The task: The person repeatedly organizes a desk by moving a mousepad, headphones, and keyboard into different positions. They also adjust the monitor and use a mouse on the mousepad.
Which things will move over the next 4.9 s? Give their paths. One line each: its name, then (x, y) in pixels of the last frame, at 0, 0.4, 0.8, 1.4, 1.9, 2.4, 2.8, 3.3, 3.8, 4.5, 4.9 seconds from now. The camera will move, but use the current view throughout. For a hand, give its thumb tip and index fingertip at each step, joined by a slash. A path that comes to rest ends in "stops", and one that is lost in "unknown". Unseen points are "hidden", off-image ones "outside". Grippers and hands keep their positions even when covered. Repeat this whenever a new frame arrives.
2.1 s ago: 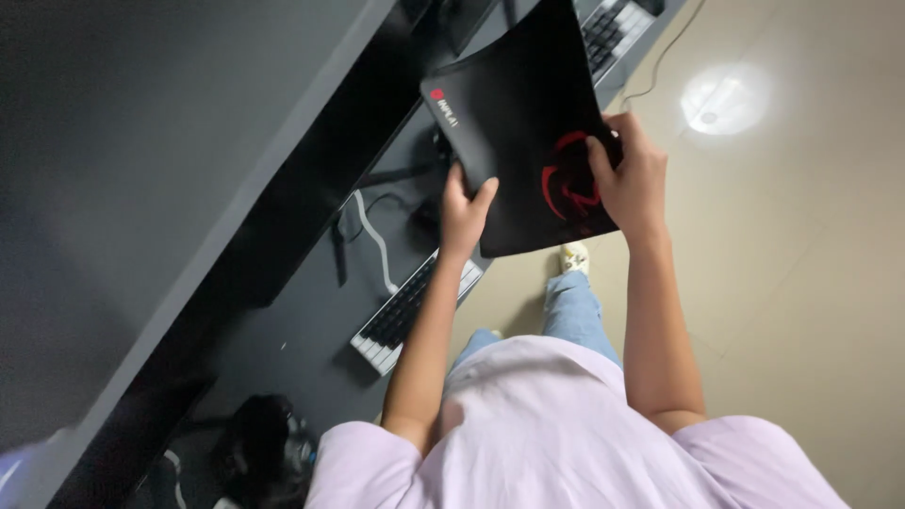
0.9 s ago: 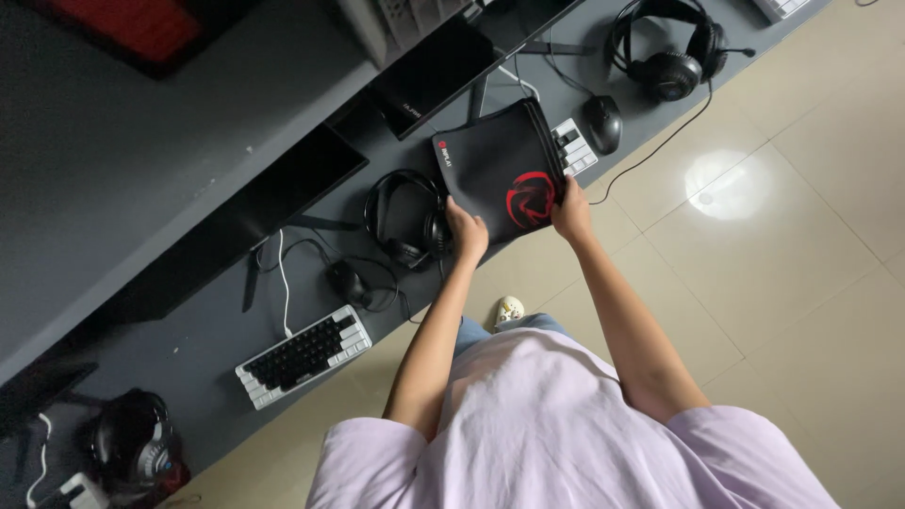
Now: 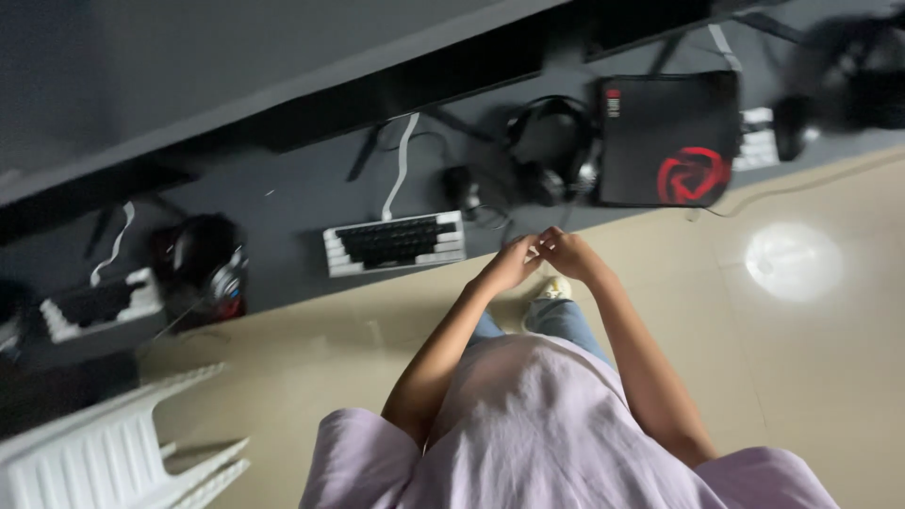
black monitor: (403, 92) (403, 92) (403, 92) (336, 45) (320, 41) (323, 43) (325, 43) (371, 93) stops
black and white keyboard: (394, 243) (394, 243) (394, 243) (394, 243) (394, 243) (394, 243) (394, 243) (394, 243) (413, 224) (435, 243) (395, 255)
left hand: (541, 258)/(543, 241) (466, 241)/(464, 224) (429, 186)/(425, 173) (357, 109)/(366, 104) (356, 106)/(357, 102) (353, 110)/(356, 105) (354, 115)/(356, 106) (367, 188)/(371, 178) (371, 252)/(369, 245) (391, 258)/(383, 259) (358, 269)/(353, 269)
right hand: (540, 246)/(544, 239) (472, 240)/(468, 224) (445, 179)/(437, 170) (451, 88)/(430, 85) (445, 90)/(417, 84) (438, 95)/(413, 86) (441, 103)/(415, 91) (452, 168)/(442, 167) (493, 235)/(494, 203) (511, 239)/(516, 228) (476, 248)/(487, 234)

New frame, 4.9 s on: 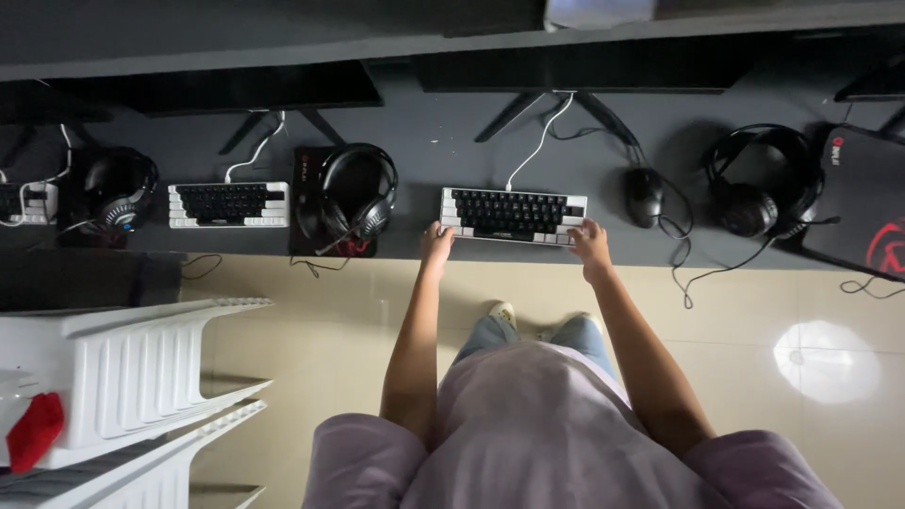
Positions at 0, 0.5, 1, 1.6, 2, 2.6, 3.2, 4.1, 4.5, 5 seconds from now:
black monitor: (580, 68) (580, 68) (580, 68) (580, 68) (580, 68) (543, 10) (532, 6) (448, 105) stops
black and white keyboard: (513, 216) (493, 220) (491, 217) (489, 207) (488, 197) stops
black wired mouse: (643, 197) (643, 197) (643, 197) (643, 197) (643, 197) (643, 197) (643, 197) (585, 155) (633, 213) (633, 213)
left hand: (452, 227)/(445, 227) (439, 231)/(436, 238) (439, 234)/(435, 244) (436, 227)/(436, 233) (469, 185)/(459, 174) (482, 74)/(499, 59) (469, 82)/(483, 68) (512, 142)/(523, 138) (615, 208)/(627, 206) (749, 254)/(754, 233)
right hand: (570, 229)/(579, 219) (557, 229)/(567, 220) (554, 227)/(569, 218) (553, 220)/(566, 208) (565, 178)/(574, 163) (569, 78)/(553, 74) (553, 65)/(540, 64) (580, 160)/(586, 145) (618, 226)/(633, 203) (776, 260)/(787, 245)

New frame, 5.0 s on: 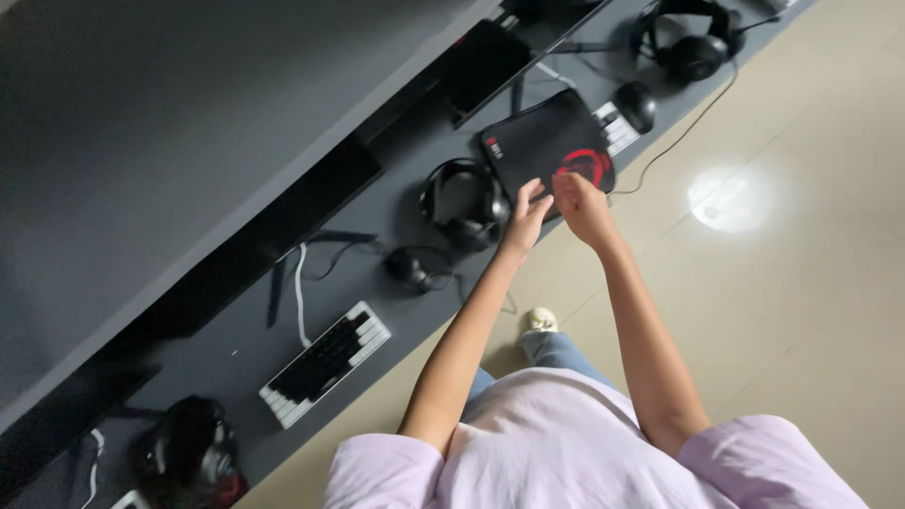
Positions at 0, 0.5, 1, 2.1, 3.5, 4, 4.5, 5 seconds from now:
black mousepad with red logo: hidden hidden (529, 170) (391, 269) (435, 245) (435, 261) (416, 265) (405, 277)
black wired mouse: (407, 269) (407, 269) (407, 269) (363, 299) (409, 287) (407, 286) stops
left hand: (547, 198)/(541, 179) (535, 220)/(506, 207) (518, 208)/(514, 195) (393, 299)/(370, 287) (436, 295)/(403, 291) (433, 284)/(408, 291) (422, 281)/(413, 287) (423, 277)/(409, 292)
right hand: (558, 193)/(557, 178) (579, 204)/(587, 180) (581, 200)/(592, 184) (404, 273)/(383, 249) (463, 215)/(453, 209) (457, 233)/(452, 226) (438, 255)/(434, 244) (429, 272)/(421, 258)

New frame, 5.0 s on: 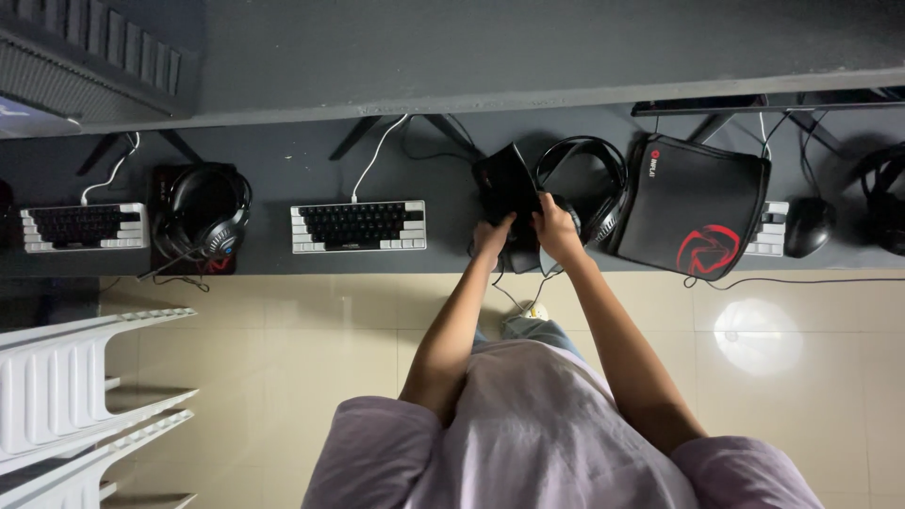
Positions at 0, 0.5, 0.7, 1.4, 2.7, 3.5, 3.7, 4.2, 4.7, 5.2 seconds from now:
black mousepad with red logo: (512, 201) (504, 205) (510, 210) (518, 204) (528, 192) (530, 190) (526, 188) (519, 192) (521, 186) (526, 181)
black wired mouse: (493, 206) (466, 201) (469, 195) (501, 216) (505, 200) (511, 203) stops
left hand: (515, 213)/(490, 218) (483, 210)/(465, 212) (483, 207)/(464, 207) (506, 221)/(496, 228) (501, 197)/(495, 208) (516, 209)/(496, 214) (522, 209)/(497, 214) (502, 257)/(493, 243) (489, 252)/(487, 251) (494, 247)/(490, 246)
right hand: (536, 212)/(539, 195) (542, 212)/(539, 189) (552, 221)/(551, 198) (550, 228)/(568, 190) (547, 229)/(543, 237) (562, 214)/(574, 205) (561, 228)/(575, 212) (560, 232)/(572, 212) (561, 239)/(571, 214) (556, 248)/(564, 223)

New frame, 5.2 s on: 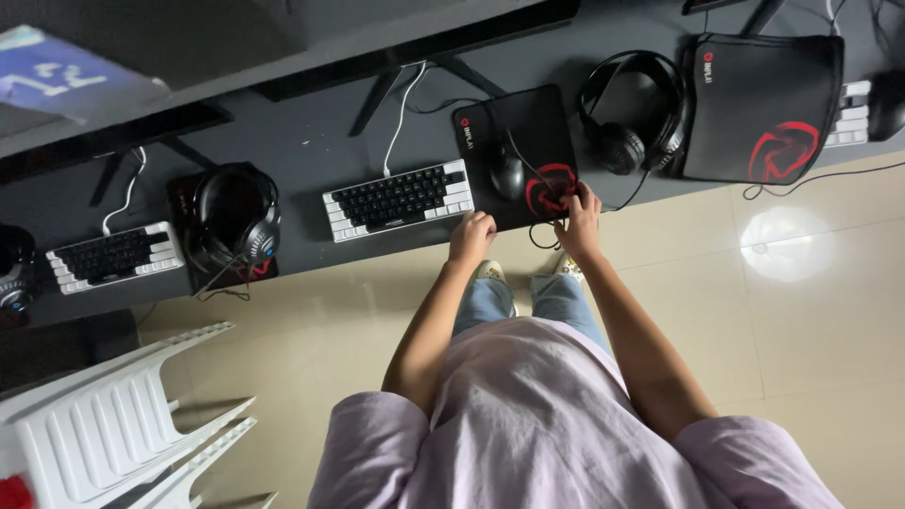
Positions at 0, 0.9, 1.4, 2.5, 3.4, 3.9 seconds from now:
black and white keyboard: (397, 199) (415, 208) (413, 215) (410, 216) (409, 178) (409, 178)
left hand: (494, 232)/(490, 231) (404, 240)/(367, 233) (383, 239)/(349, 241) (386, 242)/(352, 240) (536, 193)/(540, 186) (602, 177)/(570, 135)
right hand: (558, 223)/(563, 196) (490, 219)/(494, 192) (485, 223)/(486, 203) (482, 224)/(480, 203) (555, 179)/(560, 142) (645, 177)/(678, 126)

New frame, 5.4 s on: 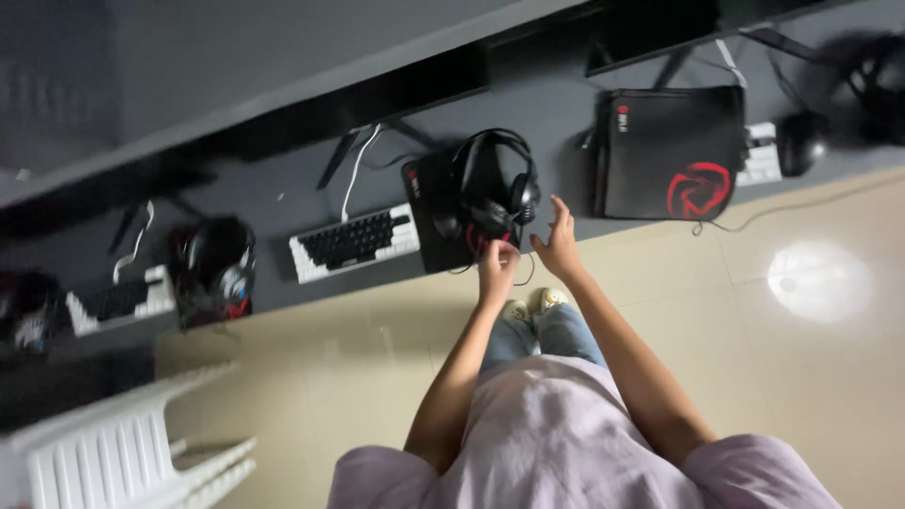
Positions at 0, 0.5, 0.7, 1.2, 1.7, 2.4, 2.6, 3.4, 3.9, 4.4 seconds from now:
stack of black mousepads with red logo: (670, 153) (670, 153) (670, 153) (587, 200) (568, 207) (555, 181) (573, 171) (695, 239) (674, 236) (604, 203)
black headphones with microphone: (496, 187) (689, 172) (689, 172) (689, 172) (689, 172) (689, 172) (689, 172) hidden hidden hidden
left hand: (516, 251)/(512, 249) (588, 252)/(588, 246) (587, 236)/(578, 216) (527, 226)/(495, 214) (508, 225)/(505, 230) (510, 196)/(506, 197) (539, 197)/(543, 189) (623, 220)/(615, 226) (581, 222)/(578, 217) (533, 224)/(517, 197)
right hand: (533, 236)/(555, 196) (606, 246)/(627, 223) (647, 244)/(661, 229) (606, 236)/(618, 220) (589, 223)/(596, 217) (582, 222)/(591, 226) (583, 241)/(581, 232) (685, 272)/(677, 263) (674, 247)/(688, 232) (613, 240)/(630, 211)

